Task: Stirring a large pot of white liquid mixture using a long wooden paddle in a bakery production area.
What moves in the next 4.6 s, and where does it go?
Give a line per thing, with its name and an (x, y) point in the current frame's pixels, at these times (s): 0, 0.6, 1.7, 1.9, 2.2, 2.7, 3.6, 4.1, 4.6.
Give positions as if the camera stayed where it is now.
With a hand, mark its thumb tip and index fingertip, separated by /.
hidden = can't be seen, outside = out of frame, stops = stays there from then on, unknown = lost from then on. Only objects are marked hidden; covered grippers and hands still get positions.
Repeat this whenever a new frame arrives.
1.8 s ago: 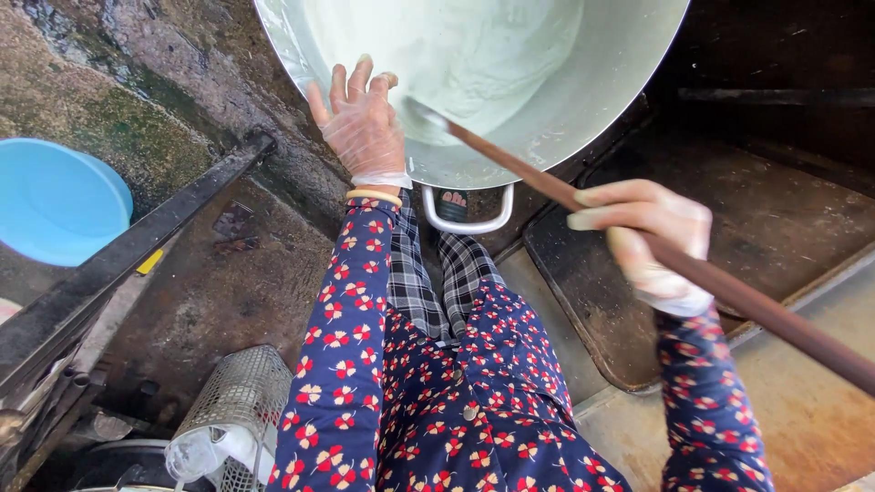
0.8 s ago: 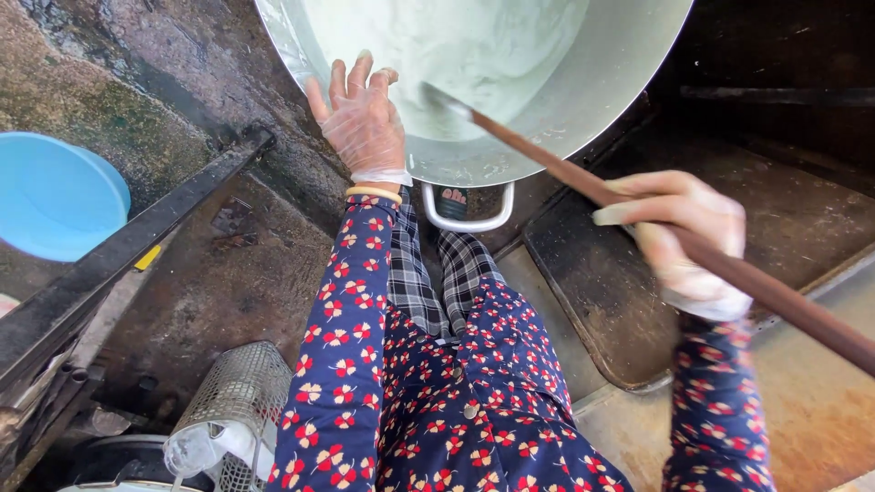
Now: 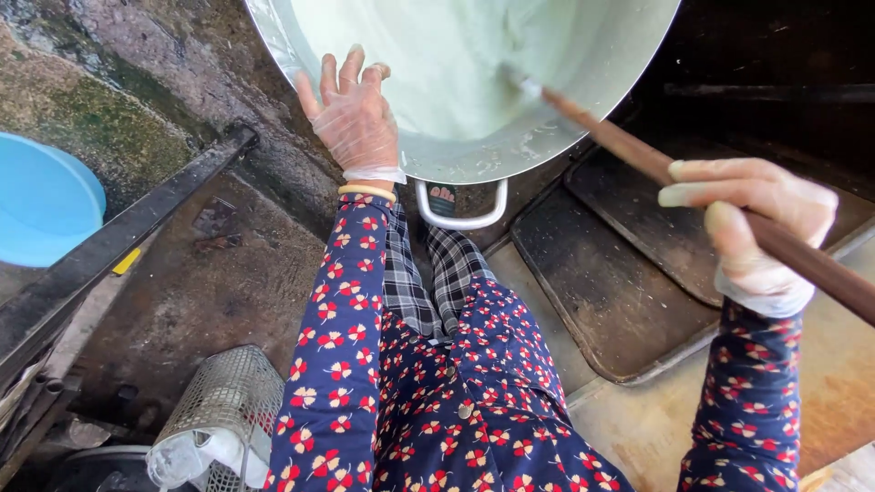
long wooden paddle: (690, 184) (577, 147) (619, 156) (690, 157) (613, 195) (607, 151) (527, 138) (648, 190) (562, 136)
left hand: (366, 97)/(388, 75) (363, 95)/(389, 75) (364, 96)/(385, 74) (370, 97)/(386, 74) (367, 99)/(383, 73) (366, 99)/(389, 75) (380, 89)/(387, 74) (383, 90)/(386, 75) (375, 91)/(386, 71)
right hand: (706, 196)/(671, 196) (560, 137)/(547, 135) (598, 147)/(589, 122) (702, 183)/(678, 166) (614, 187)/(579, 193) (586, 133)/(579, 112) (504, 149)/(500, 136) (660, 195)/(619, 204) (541, 130)/(531, 130)

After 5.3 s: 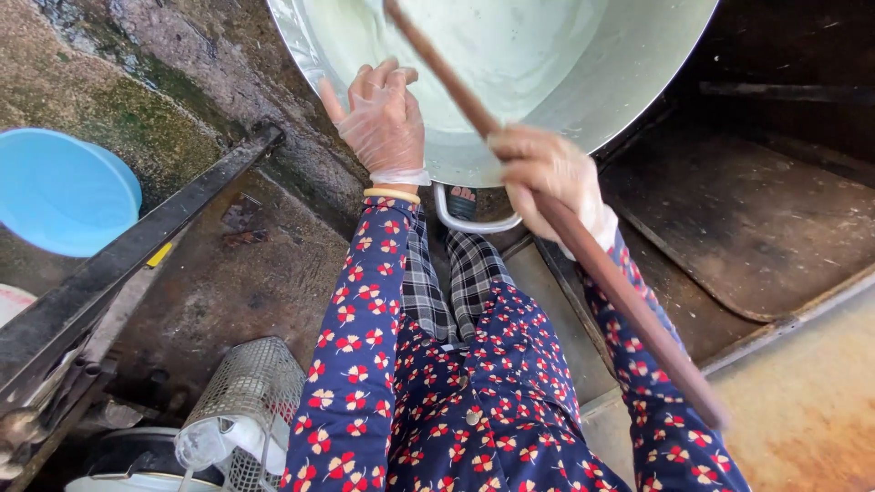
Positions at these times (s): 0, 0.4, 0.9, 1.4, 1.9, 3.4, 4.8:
long wooden paddle: (522, 167) (692, 169) (577, 207) (660, 154) (615, 214) (656, 183) (542, 197)
right hand: (514, 175)/(504, 179) (668, 148)/(652, 149) (573, 201)/(541, 205) (642, 146)/(631, 113) (614, 229)/(588, 241) (645, 204)/(643, 168) (547, 217)/(528, 198)

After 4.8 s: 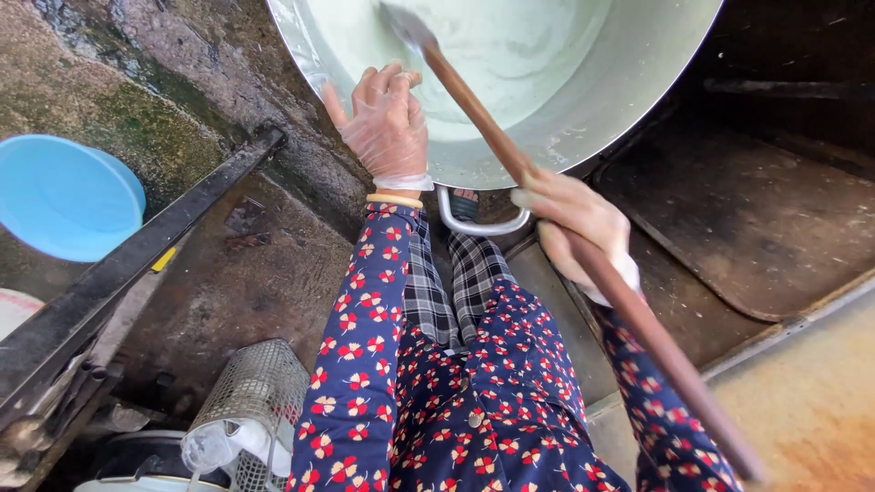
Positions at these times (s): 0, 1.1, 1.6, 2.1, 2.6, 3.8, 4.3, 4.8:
long wooden paddle: (547, 198) (558, 140) (636, 216) (611, 143) (606, 321) (616, 253) (681, 259) (622, 182)
left hand: (398, 97)/(413, 79) (391, 98)/(408, 83) (396, 94)/(407, 77) (399, 93)/(411, 86) (430, 141)/(433, 112) (541, 172)/(526, 173) (590, 176)/(593, 163) (578, 91)/(581, 88)
right hand: (552, 219)/(532, 199) (549, 153)/(541, 125) (653, 234)/(632, 213) (599, 168)/(594, 131) (617, 393)/(623, 333) outside outside outside

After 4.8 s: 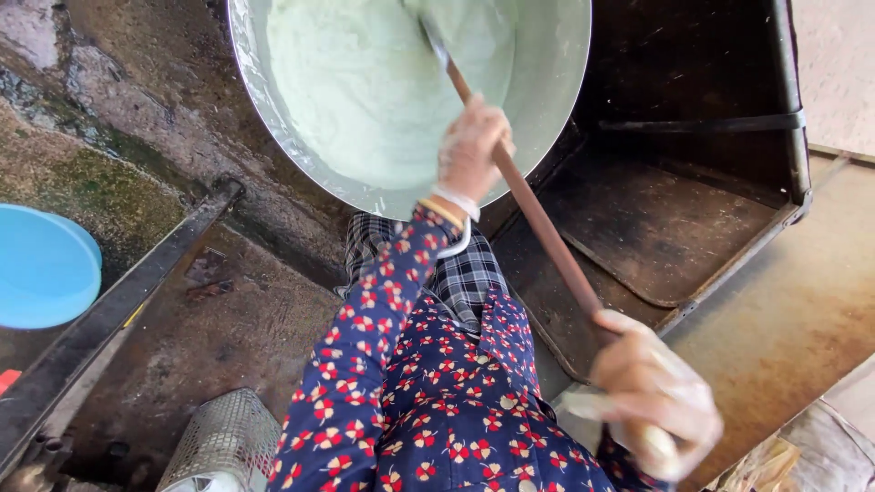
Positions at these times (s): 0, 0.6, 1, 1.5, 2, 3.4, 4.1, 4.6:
long wooden paddle: (530, 208) (487, 187) (483, 252) (516, 193) (456, 204) (504, 245) (554, 203) (487, 235)
left hand: (500, 144)/(500, 142) (480, 125)/(467, 122) (462, 189)/(444, 190) (507, 136)/(497, 136) (445, 141)/(430, 145) (468, 206)/(461, 187) (377, 131)/(377, 134) (367, 132)/(374, 125)
right hand: (641, 426)/(578, 405) (561, 384)/(506, 374) (632, 433)/(589, 420) (604, 401)/(560, 370) (555, 418)/(530, 420) (638, 447)/(613, 421) (549, 250)/(540, 256) (521, 286)/(498, 284)

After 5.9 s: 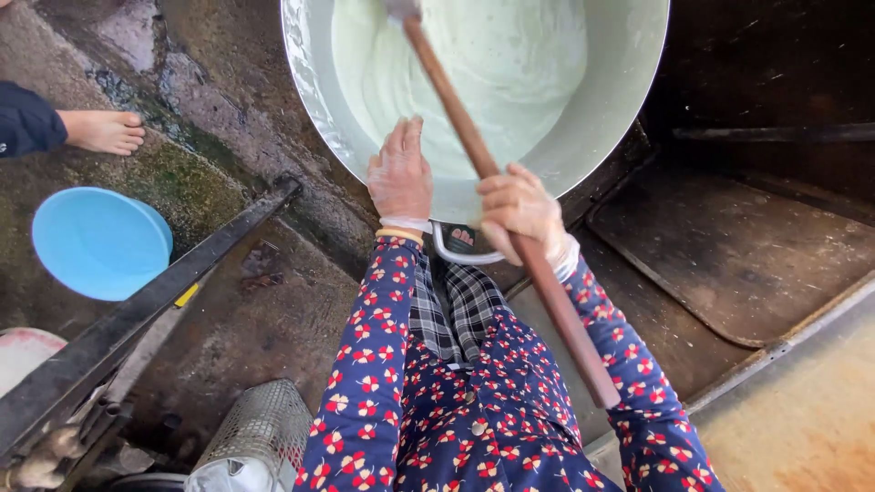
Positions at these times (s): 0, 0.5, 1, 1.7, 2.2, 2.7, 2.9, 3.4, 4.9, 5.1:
long wooden paddle: (492, 178) (714, 196) (531, 188) (588, 249) (646, 209) (533, 223) (510, 181) (696, 240) (499, 190) (560, 187)
left hand: (416, 153)/(418, 117) (425, 163)/(425, 124) (415, 158)/(417, 117) (419, 159)/(421, 119) (422, 159)/(422, 117) (423, 157)/(425, 121) (421, 158)/(426, 124) (422, 158)/(431, 132) (419, 157)/(423, 122) (422, 161)/(424, 120)
right hand: (485, 225)/(485, 225) (820, 234)/(760, 259) (534, 213)/(518, 218) (609, 284)/(570, 273) (634, 214)/(626, 216) (547, 240)/(530, 241) (500, 216)/(494, 206) (739, 284)/(689, 286) (477, 223)/(475, 218) (523, 203)/(527, 202)

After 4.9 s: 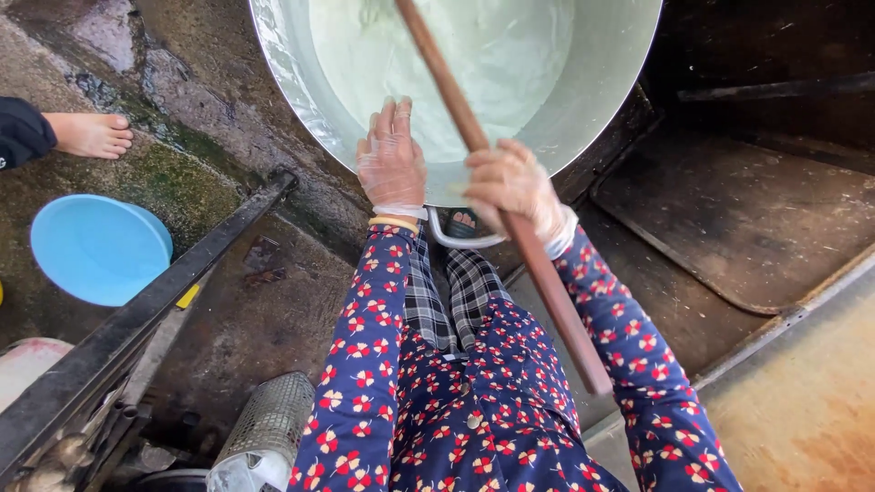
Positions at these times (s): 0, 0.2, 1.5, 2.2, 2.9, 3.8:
long wooden paddle: (489, 167) (555, 160) (689, 141) (505, 158) (621, 207) (692, 174)
right hand: (468, 204)/(466, 198) (517, 179)/(520, 178) (699, 185)/(652, 150) (500, 186)/(490, 179) (642, 218)/(612, 233) (763, 182)/(722, 220)

